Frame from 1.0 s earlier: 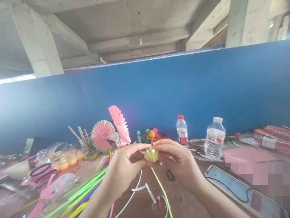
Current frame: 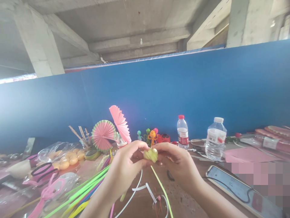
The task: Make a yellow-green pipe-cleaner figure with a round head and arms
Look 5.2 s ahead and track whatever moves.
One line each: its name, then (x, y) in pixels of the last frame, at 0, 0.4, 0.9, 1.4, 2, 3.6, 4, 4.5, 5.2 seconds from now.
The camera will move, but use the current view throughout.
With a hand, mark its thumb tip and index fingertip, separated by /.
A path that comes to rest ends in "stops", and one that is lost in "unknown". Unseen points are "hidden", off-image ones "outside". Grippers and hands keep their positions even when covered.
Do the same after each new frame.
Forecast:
yellow-green pipe-cleaner bundle with a round head: (151, 155) (152, 151) (152, 150) (153, 153) (153, 151) (149, 167) (149, 168) (150, 166) (153, 168)
left hand: (150, 161)/(151, 152) (150, 156)/(153, 144) (147, 154)/(152, 145) (148, 155)/(152, 146) (147, 155)/(154, 144) (143, 163)/(152, 161) (142, 160)/(151, 163) (150, 163)/(156, 167) (151, 156)/(157, 171)
right hand: (159, 157)/(152, 150) (160, 153)/(155, 146) (157, 155)/(154, 144) (156, 158)/(155, 147) (157, 157)/(159, 143) (159, 172)/(152, 174) (158, 171)/(154, 172) (165, 173)/(155, 173) (165, 177)/(152, 180)

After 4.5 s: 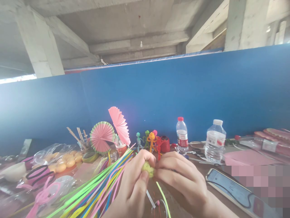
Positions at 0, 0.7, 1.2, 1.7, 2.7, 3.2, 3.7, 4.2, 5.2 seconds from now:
yellow-green pipe-cleaner bundle with a round head: (148, 170) (151, 172) (151, 180) (146, 178) (146, 176) (147, 175) (148, 174) (147, 168) (150, 190)
left hand: (148, 167)/(155, 171) (150, 159)/(156, 175) (148, 164)/(154, 180) (136, 173)/(147, 173) (139, 176)/(147, 172) (143, 172)/(150, 168) (141, 172)/(148, 168) (147, 169)/(153, 168) (153, 180)/(156, 185)
right hand: (164, 177)/(153, 178) (164, 181)/(151, 185) (159, 174)/(157, 179) (153, 178)/(152, 186) (147, 178)/(148, 183) (151, 177)/(147, 180) (148, 175)/(153, 176) (154, 165)/(159, 167) (153, 200)/(148, 181)

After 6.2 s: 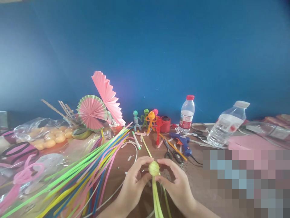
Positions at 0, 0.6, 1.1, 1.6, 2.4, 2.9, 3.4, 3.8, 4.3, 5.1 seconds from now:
left hand: (152, 171)/(154, 161) (155, 174)/(155, 162) (155, 172)/(153, 159) (152, 170)/(152, 165) (155, 179)/(155, 162) (153, 170)/(150, 165) (153, 170)/(152, 167) (155, 174)/(153, 166) (154, 179)/(152, 167) (153, 175)/(152, 166)
right hand: (156, 176)/(159, 163) (160, 171)/(159, 160) (160, 171)/(155, 167) (158, 176)/(155, 164) (157, 175)/(160, 169) (160, 173)/(156, 166) (160, 175)/(157, 173) (160, 172)/(157, 166) (154, 177)/(151, 168) (158, 171)/(155, 168)

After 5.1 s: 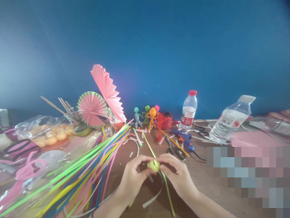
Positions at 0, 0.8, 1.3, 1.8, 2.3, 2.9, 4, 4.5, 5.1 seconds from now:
yellow-green pipe-cleaner bundle with a round head: (154, 166) (154, 167) (155, 167) (154, 167) (155, 170) (152, 178) (154, 178) stops
left hand: (155, 170)/(154, 161) (152, 171)/(151, 157) (153, 171)/(157, 163) (155, 170)/(153, 162) (158, 178)/(155, 164) (150, 178)/(152, 169) (151, 179)/(152, 171) (152, 180)/(152, 176) (152, 182)/(154, 180)
right hand: (160, 167)/(157, 163) (159, 169)/(157, 162) (160, 169)/(158, 162) (162, 171)/(163, 161) (161, 171)/(162, 162) (172, 167)/(173, 159) (164, 184)/(163, 174) (162, 183)/(160, 175) (161, 181)/(161, 179)

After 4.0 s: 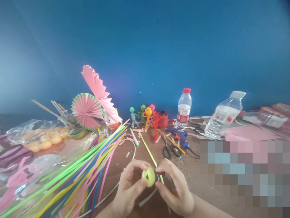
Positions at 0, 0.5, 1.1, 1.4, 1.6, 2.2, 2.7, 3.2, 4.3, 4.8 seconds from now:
yellow-green pipe-cleaner bundle with a round head: (148, 177) (149, 178) (150, 176) (149, 176) (150, 176) (152, 179) (145, 172) (142, 167) hidden (142, 164)
left hand: (146, 179)/(146, 170) (146, 180)/(146, 176) (147, 181)/(149, 179) (149, 182)/(148, 174) (152, 184)/(148, 172) (153, 190)/(147, 173) (150, 179)/(150, 162) (143, 167)/(146, 164) (146, 172)/(140, 184) (126, 162)/(134, 154)
right hand: (159, 183)/(157, 173) (157, 182)/(154, 174) (156, 180)/(155, 178) (155, 178)/(155, 176) (159, 177)/(158, 173) (151, 181)/(149, 181) (152, 175)/(151, 175) (151, 170)/(154, 176) (149, 184)/(150, 185) (153, 172)/(154, 179)

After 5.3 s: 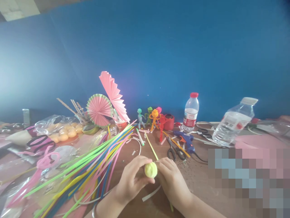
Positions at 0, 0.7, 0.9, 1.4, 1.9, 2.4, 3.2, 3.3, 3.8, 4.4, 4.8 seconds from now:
yellow-green pipe-cleaner bundle with a round head: (151, 170) (156, 186) (156, 188) (156, 188) (155, 189) (152, 181) (150, 176) (150, 175) (150, 173) (150, 163) (151, 164)
left hand: (154, 182)/(151, 164) (171, 203)/(168, 180) (172, 204)/(168, 186) (167, 194)/(166, 187) (167, 195)/(167, 188) (164, 197)/(160, 172) (151, 167)/(150, 174) (150, 167)/(148, 175) (147, 163)/(150, 167) (152, 169)/(152, 157) (152, 169)/(153, 158)
right hand: (156, 169)/(153, 171) (151, 176)/(146, 170) (151, 176)/(144, 170) (151, 176)/(147, 173) (151, 176)/(148, 177) (152, 177)/(148, 174) (154, 175)/(153, 180) (154, 175)/(154, 182) (155, 174)/(151, 174) (160, 166)/(153, 163) (161, 167)/(153, 163)

